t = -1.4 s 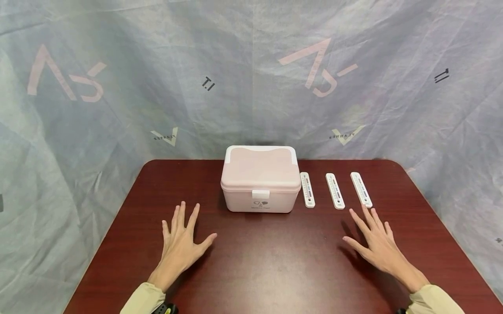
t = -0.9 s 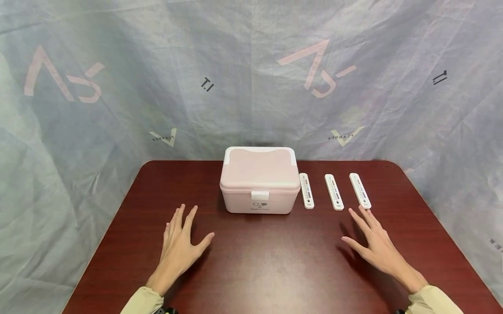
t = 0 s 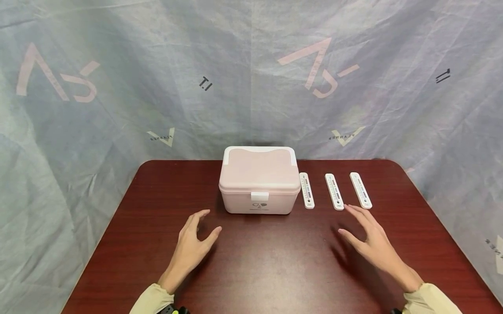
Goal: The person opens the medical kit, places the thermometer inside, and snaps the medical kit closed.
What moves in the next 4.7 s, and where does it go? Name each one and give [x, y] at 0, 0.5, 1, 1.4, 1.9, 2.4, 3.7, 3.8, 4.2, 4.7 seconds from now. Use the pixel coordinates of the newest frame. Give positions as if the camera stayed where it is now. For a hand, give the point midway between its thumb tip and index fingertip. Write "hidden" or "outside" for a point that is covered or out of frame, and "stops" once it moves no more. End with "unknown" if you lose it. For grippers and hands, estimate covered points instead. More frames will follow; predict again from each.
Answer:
left hand: [215, 219] [222, 218] [227, 215] [232, 213] [238, 211] [243, 208] [254, 197] stops
right hand: [343, 220] [338, 216] [332, 210] [327, 205] [323, 201] [317, 195] [297, 178] [295, 178] [290, 182] [290, 182]

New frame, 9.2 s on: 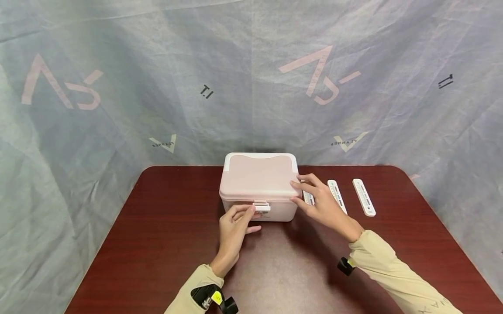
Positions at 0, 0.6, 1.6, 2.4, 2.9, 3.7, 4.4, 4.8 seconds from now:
left hand: [255, 208] [254, 212] [254, 215] [255, 214] [254, 214] [230, 203] [225, 192] [226, 191]

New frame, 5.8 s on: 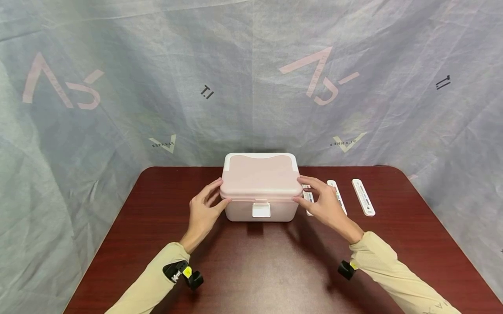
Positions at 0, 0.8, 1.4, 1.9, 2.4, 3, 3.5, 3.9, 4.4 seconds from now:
left hand: [227, 191] [226, 187] [226, 183] [226, 179] [226, 176] [225, 172] [225, 166] [225, 161] [225, 156]
right hand: [297, 189] [297, 187] [298, 183] [299, 180] [300, 177] [299, 172] [300, 167] [301, 163] [301, 159]

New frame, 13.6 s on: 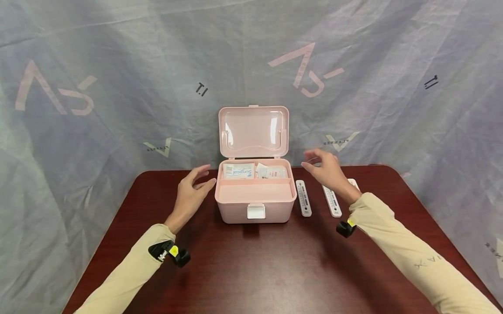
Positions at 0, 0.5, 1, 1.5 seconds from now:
left hand: [213, 172] [216, 179] [219, 184] [222, 188]
right hand: [304, 159] [307, 167] [310, 175] [309, 184]

